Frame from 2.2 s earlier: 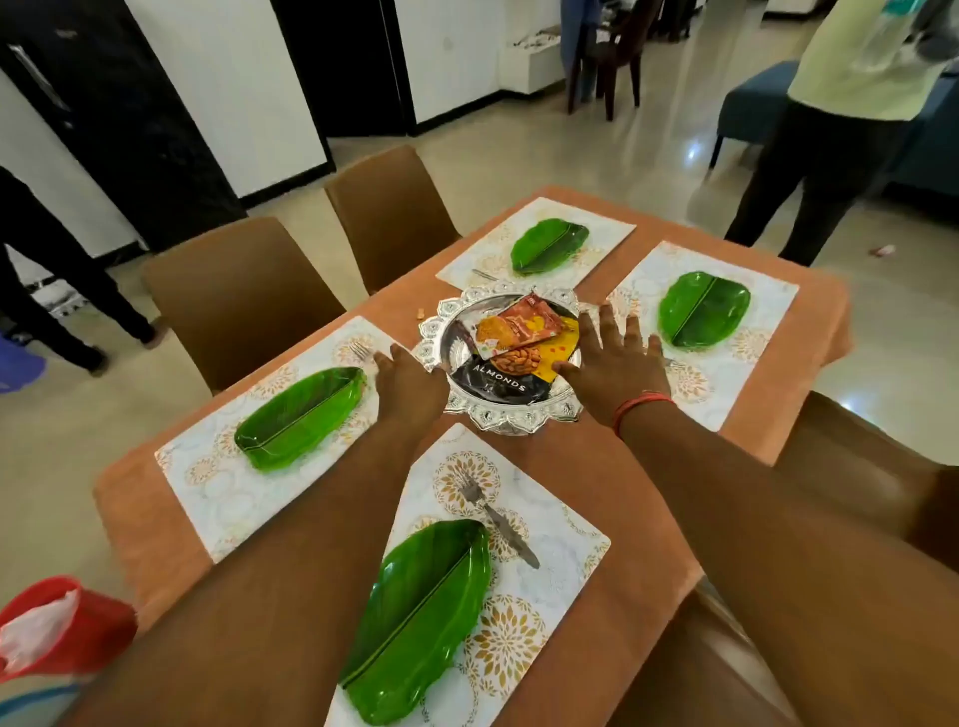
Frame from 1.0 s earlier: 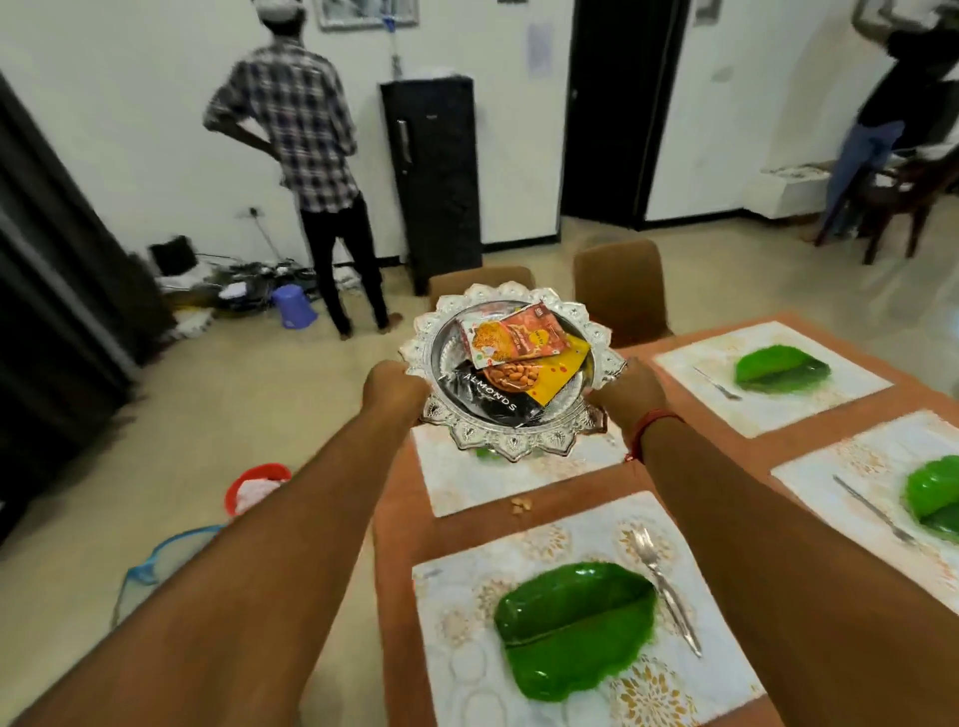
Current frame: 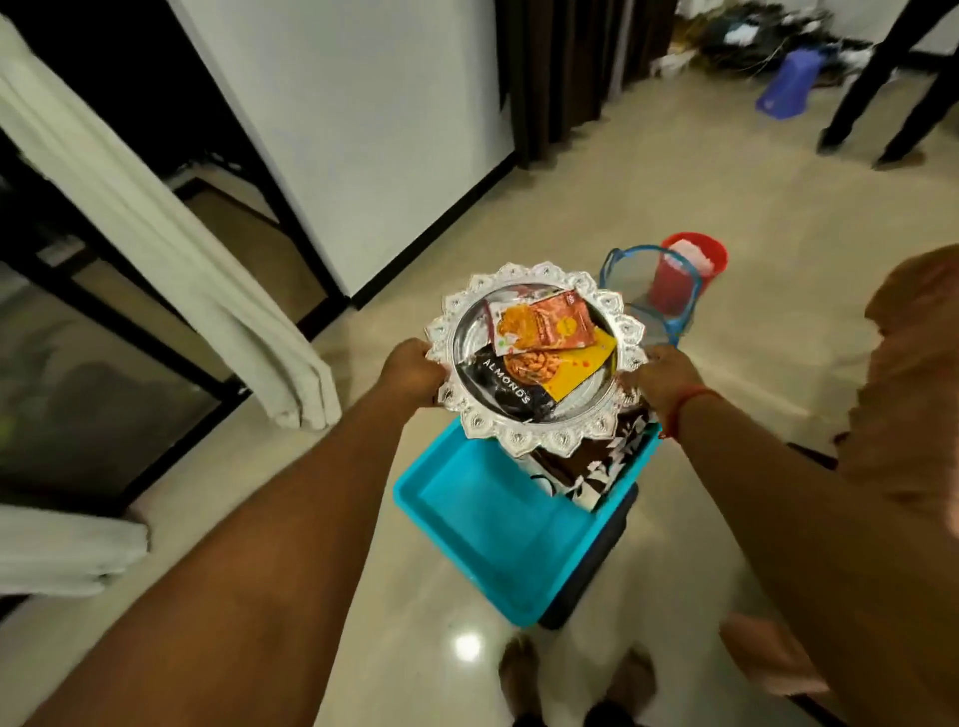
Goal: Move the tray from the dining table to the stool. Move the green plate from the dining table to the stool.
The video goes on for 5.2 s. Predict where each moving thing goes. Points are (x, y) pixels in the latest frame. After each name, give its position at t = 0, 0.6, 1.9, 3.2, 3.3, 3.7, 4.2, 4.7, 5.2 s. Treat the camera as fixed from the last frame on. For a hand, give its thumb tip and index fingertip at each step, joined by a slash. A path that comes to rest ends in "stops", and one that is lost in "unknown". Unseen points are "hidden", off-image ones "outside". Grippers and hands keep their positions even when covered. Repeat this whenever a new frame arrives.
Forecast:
ornate silver tray with snack packets: (535, 357) (479, 489) (495, 496) stops
left hand: (441, 380)/(445, 373) (396, 511)/(396, 507) (468, 475)/(451, 439) outside outside outside outside unknown
right hand: (623, 382)/(638, 368) (553, 504)/(567, 483) (563, 480)/(593, 453) outside outside outside outside unknown

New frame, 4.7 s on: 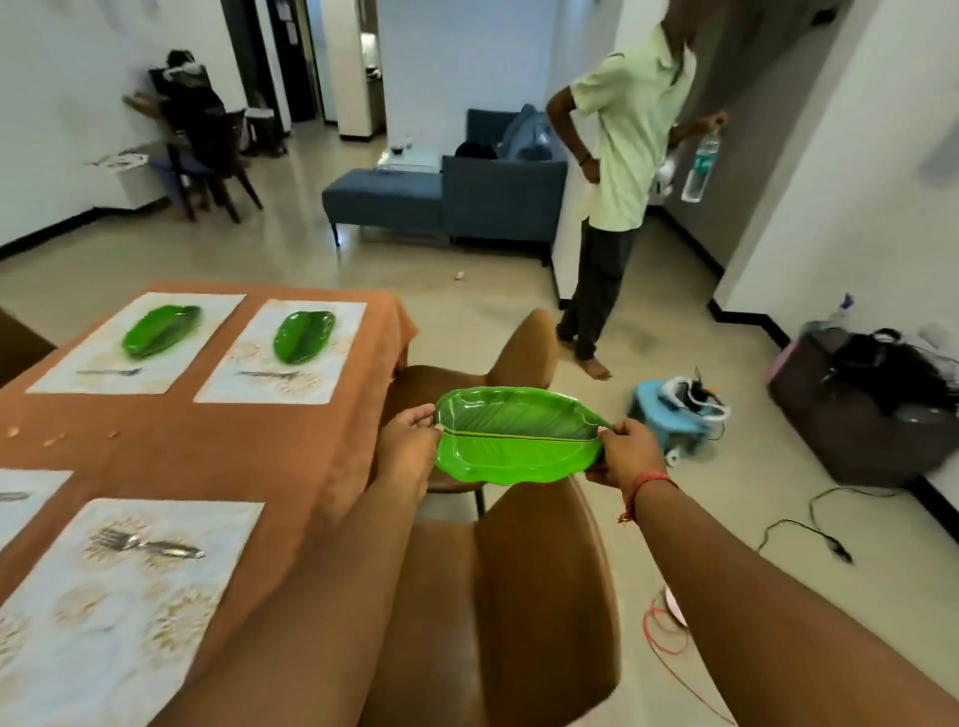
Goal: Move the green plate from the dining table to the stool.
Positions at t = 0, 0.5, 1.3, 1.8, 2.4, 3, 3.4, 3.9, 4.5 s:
green leaf-shaped plate: (518, 435) (741, 420) (630, 301) (572, 247) (473, 215) (362, 227) (309, 280) (310, 320) (309, 328)
left hand: (440, 438)/(437, 416) (671, 414)/(666, 389) (593, 298)/(590, 289) (537, 243)/(536, 240) (447, 213)/(447, 216) (345, 223)/(353, 232) (306, 282)/(306, 293) (333, 308)/(333, 314) (327, 317)/(325, 327)
right hand: (601, 432)/(602, 436) (822, 425)/(817, 428) (672, 302)/(670, 303) (599, 242)/(598, 243) (489, 204)/(489, 204) (350, 214)/(346, 217) (279, 265)/(278, 273) (289, 317)/(290, 329) (287, 322)/(280, 341)

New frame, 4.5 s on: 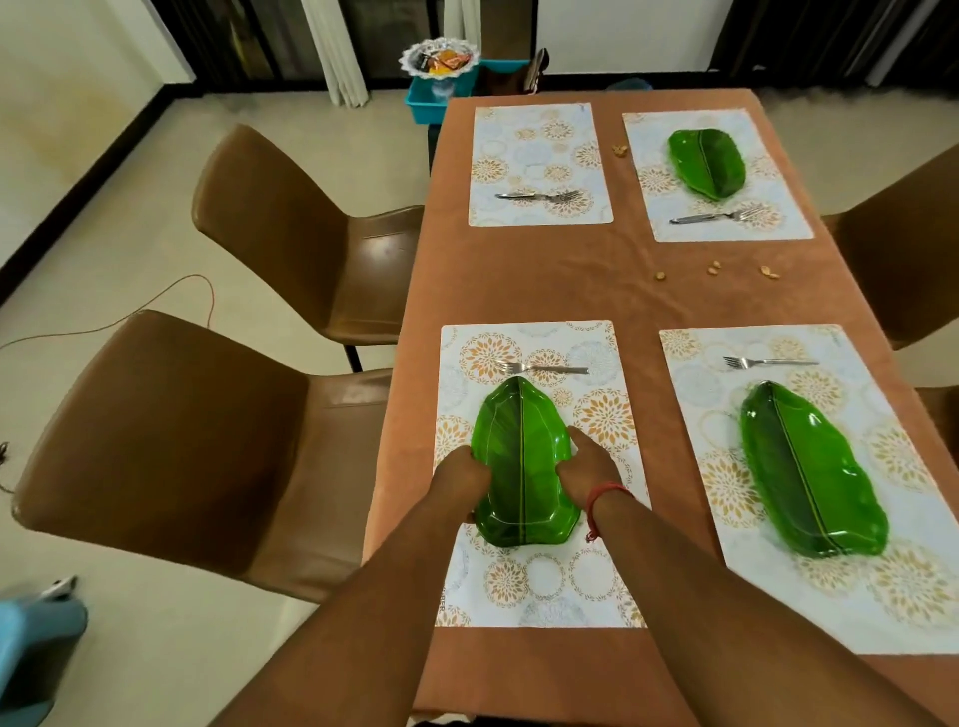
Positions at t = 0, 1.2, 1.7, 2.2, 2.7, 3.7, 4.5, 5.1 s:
green leaf-shaped plate: (521, 462) (811, 462) (811, 465) (841, 464) outside outside outside outside
green leaf-shaped plate: (521, 468) (796, 468) (796, 470) (824, 468) outside outside outside outside
green leaf-shaped plate: (809, 469) hidden (810, 474) (839, 474) outside outside outside outside
left hand: (487, 470)/(493, 464) (767, 453)/(779, 457) (781, 472)/(780, 470) (809, 463)/(790, 455) outside outside outside outside
right hand: (567, 467)/(564, 430) (859, 471)/(837, 448) (861, 467)/(848, 440) (900, 481)/(880, 441) outside outside outside outside

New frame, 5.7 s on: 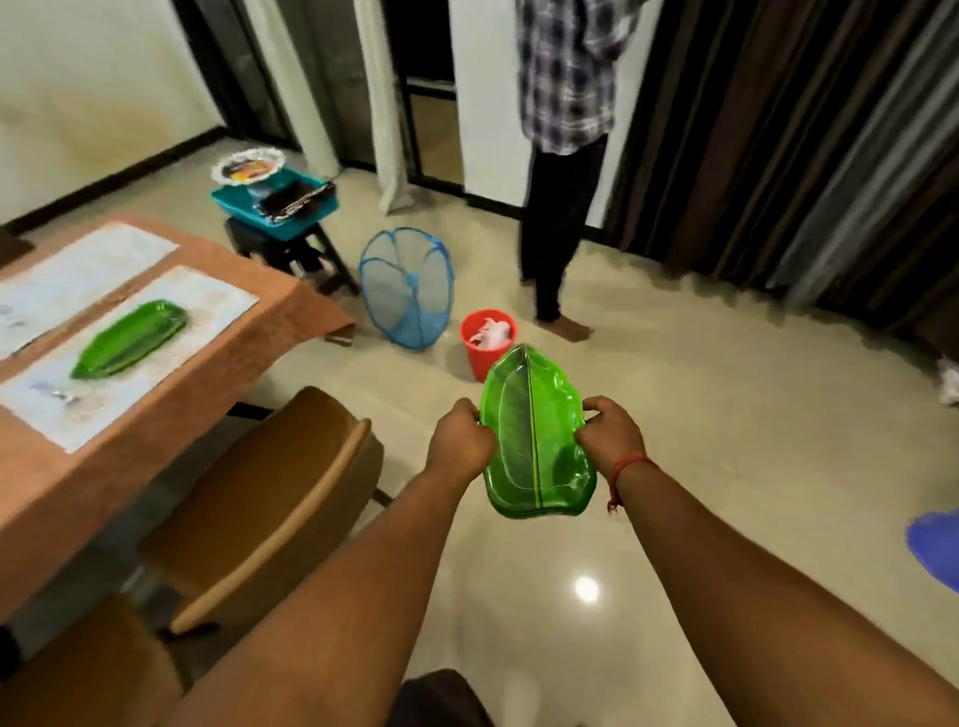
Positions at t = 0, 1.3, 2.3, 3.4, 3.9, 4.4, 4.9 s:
green leaf-shaped plate: (535, 432) (226, 258) (118, 325) (98, 326) (141, 249) (317, 171) (449, 160)
green leaf-shaped plate: (535, 436) (229, 259) (122, 324) (102, 325) (144, 250) (318, 172) (450, 162)
green leaf-shaped plate: (535, 439) (231, 260) (124, 323) (105, 325) (146, 251) (319, 174) (450, 163)
green leaf-shaped plate: (130, 339) (130, 339) hidden (113, 336) (153, 262) (323, 184) (452, 173)
left hand: (482, 434)/(480, 428) (204, 267)/(199, 274) (125, 326)/(125, 332) (109, 332)/(104, 333) (126, 256)/(122, 264) (297, 174)/(297, 176) (428, 163)/(428, 164)
right hand: (580, 440)/(571, 414) (247, 244)/(226, 247) (108, 311)/(97, 327) (104, 306)/(84, 322) (163, 236)/(148, 241) (341, 166)/(336, 164) (474, 160)/(471, 157)

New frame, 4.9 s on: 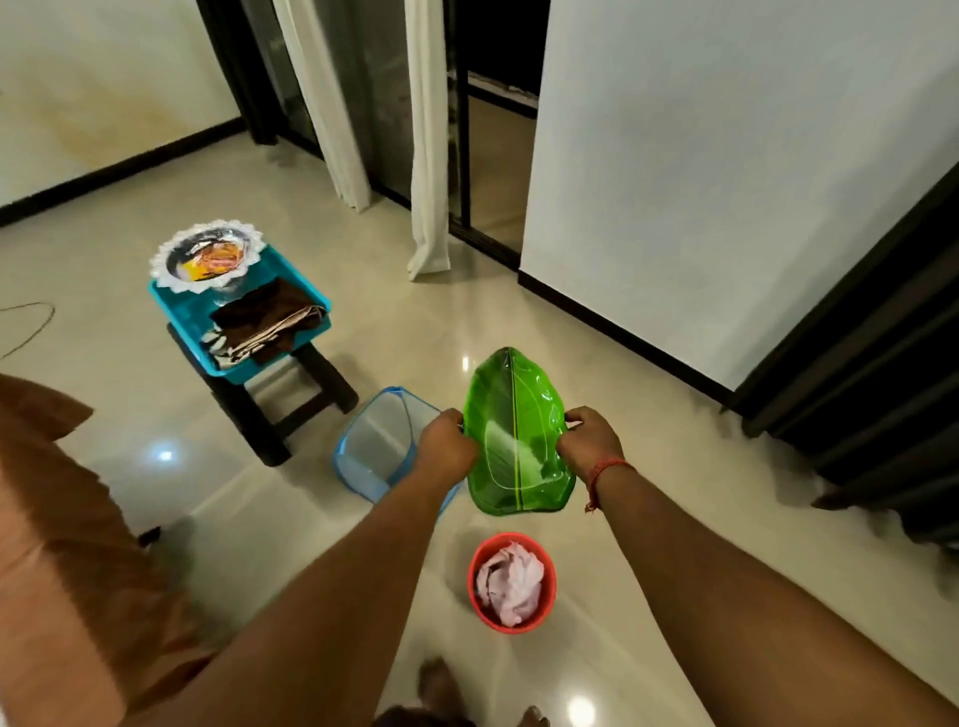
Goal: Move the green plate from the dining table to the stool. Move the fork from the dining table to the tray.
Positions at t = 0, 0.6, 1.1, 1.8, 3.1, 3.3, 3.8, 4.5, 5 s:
green leaf-shaped plate: (515, 432) (649, 340) (647, 264) (419, 157) (192, 211) (199, 221) (207, 231) (213, 222) (213, 222)
green leaf-shaped plate: (515, 436) (646, 346) (645, 270) (421, 163) (198, 219) (205, 228) stops
green leaf-shaped plate: (515, 439) (645, 349) (645, 273) (421, 165) (200, 219) (207, 228) stops
green leaf-shaped plate: (515, 442) (653, 343) (654, 264) (423, 155) (198, 213) (206, 223) (214, 234) stops
left hand: (470, 441)/(471, 436) (607, 342)/(610, 337) (616, 273)/(614, 271) (402, 172)/(397, 172) (202, 224)/(209, 236) (214, 232)/(218, 243) (221, 241)/(228, 252) (169, 207)/(139, 224) (61, 106)/(18, 117)
right hand: (565, 444)/(559, 420) (685, 362)/(682, 344) (675, 278)/(666, 264) (443, 160)/(432, 153) (202, 211)/(193, 223) (205, 220)/(195, 236) (214, 229)/(207, 248) (163, 207)/(131, 210) (56, 95)/(17, 100)

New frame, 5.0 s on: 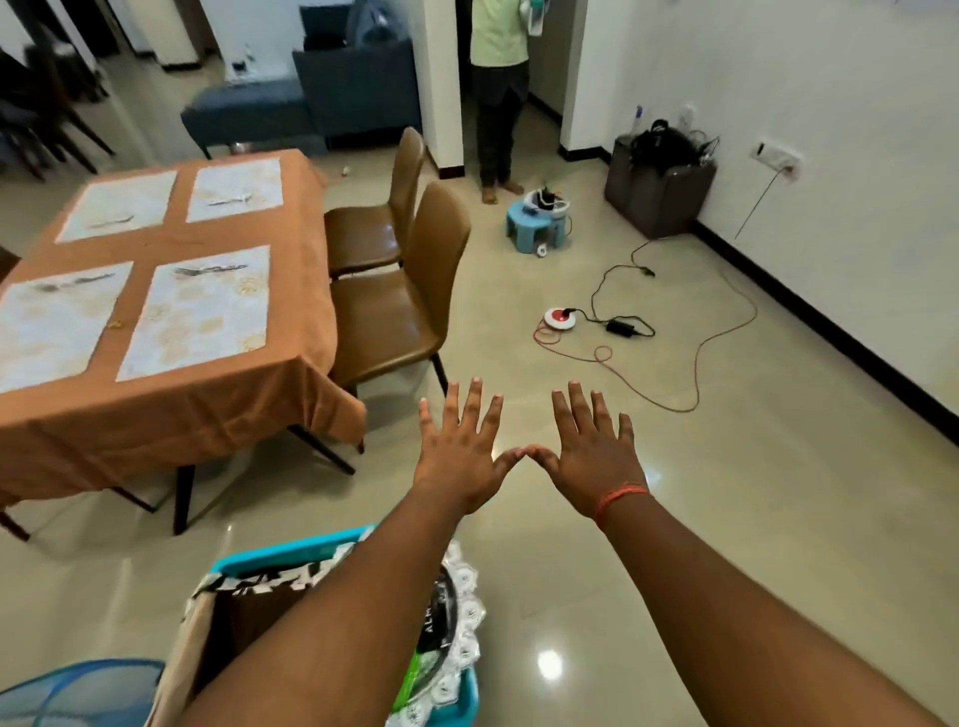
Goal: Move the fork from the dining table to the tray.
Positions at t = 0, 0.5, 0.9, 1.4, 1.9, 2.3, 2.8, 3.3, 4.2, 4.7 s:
steel fork: (210, 270) (210, 270) (210, 270) (210, 270) (210, 270) (212, 268) (212, 288) (298, 252) (503, 172) (460, 145)
left hand: (524, 443)/(497, 390) (629, 386)/(597, 353) (531, 277)/(504, 262) (384, 235)/(349, 237) (258, 246)/(224, 259) (192, 259)/(162, 277) (188, 287)/(158, 304) (259, 220)/(262, 237) (507, 147)/(509, 150) (462, 123)/(464, 120)
right hand: (530, 439)/(559, 388) (654, 379)/(660, 346) (552, 274)/(555, 255) (404, 227)/(394, 216) (272, 243)/(264, 234) (228, 255)/(229, 252) (223, 265)/(221, 265) (295, 235)/(290, 234) (526, 149)/(525, 155) (485, 121)/(487, 126)

